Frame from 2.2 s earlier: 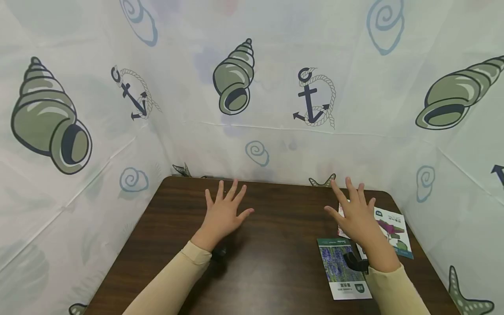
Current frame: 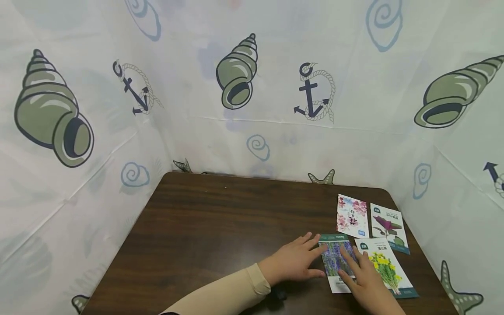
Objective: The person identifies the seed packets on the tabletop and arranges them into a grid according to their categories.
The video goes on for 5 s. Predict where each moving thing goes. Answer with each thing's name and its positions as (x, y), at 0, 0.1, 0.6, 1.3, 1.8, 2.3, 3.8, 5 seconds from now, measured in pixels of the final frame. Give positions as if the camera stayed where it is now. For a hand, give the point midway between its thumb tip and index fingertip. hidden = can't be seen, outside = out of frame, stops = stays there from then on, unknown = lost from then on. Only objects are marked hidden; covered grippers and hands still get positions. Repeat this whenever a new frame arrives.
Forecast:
purple lavender seed packet: (341, 262) (341, 262) (338, 263) (324, 259) (311, 258) (309, 257) (283, 236) (265, 217)
left hand: (319, 259) (320, 262) (320, 267) (312, 266) (296, 266) (296, 263) (273, 242) (254, 221)
right hand: (330, 258) (330, 261) (324, 270) (313, 272) (303, 271) (303, 271) (277, 249) (258, 227)

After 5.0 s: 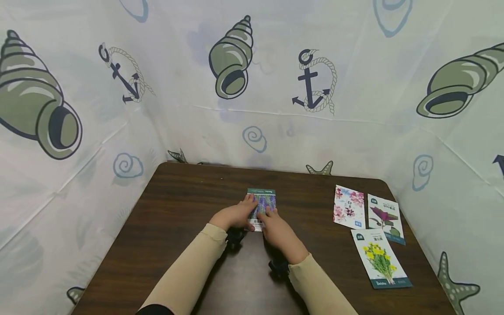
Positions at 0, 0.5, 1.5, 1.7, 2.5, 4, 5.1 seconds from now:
purple lavender seed packet: (261, 209) (255, 201) (252, 194) stops
left hand: (251, 213) (245, 205) (248, 199) (249, 199) (254, 197) stops
right hand: (254, 219) (248, 211) (245, 204) (245, 203) (248, 208) (333, 222) (368, 255)

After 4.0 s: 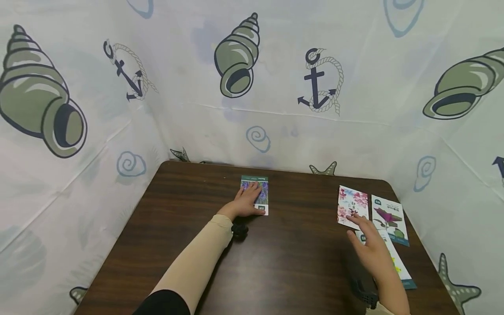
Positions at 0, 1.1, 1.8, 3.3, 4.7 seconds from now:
yellow flower seed packet: (386, 258) (381, 262) (380, 262) (366, 258) (323, 250)
right hand: (339, 223) (373, 257) (371, 261) (351, 265) (309, 258)

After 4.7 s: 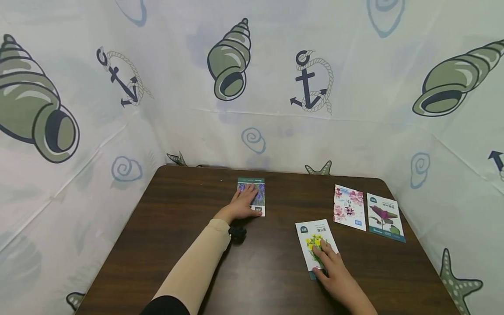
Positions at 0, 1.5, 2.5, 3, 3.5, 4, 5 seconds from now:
yellow flower seed packet: (319, 249) (308, 227) (300, 209) (298, 204) (296, 199) stops
right hand: (305, 258) (293, 235) (286, 218) unknown

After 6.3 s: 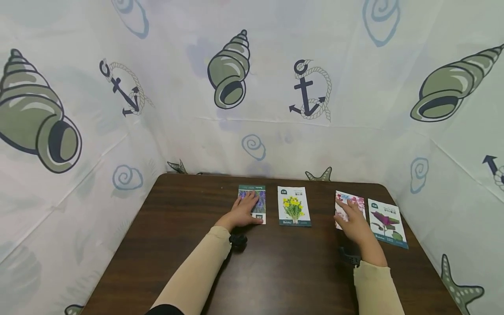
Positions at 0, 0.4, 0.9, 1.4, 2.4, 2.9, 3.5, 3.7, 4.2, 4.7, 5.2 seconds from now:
pink blossom seed packet: (350, 213) (350, 214) (350, 213) (350, 214) (346, 219) (345, 226) (343, 238) (342, 243) (338, 252) (328, 260) (308, 265)
right hand: (329, 208) (335, 210) (334, 212) (333, 212) (328, 220) (327, 225) (325, 238) (324, 243) (321, 252) (311, 261) (294, 269)

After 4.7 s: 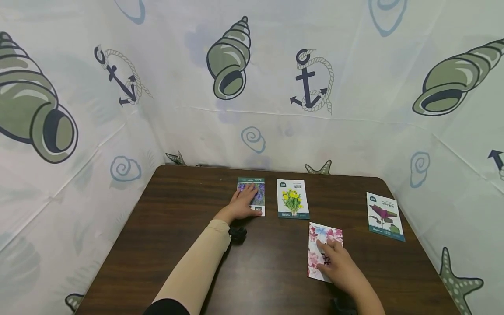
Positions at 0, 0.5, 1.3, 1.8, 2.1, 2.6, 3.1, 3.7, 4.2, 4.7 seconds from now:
pink blossom seed packet: (326, 253) (306, 258) (269, 257) (257, 260) (254, 260) (252, 257) stops
right hand: (309, 254) (292, 261) (260, 260) (249, 265) (247, 265) (247, 266) (246, 264) (245, 264) (257, 255) (303, 230)

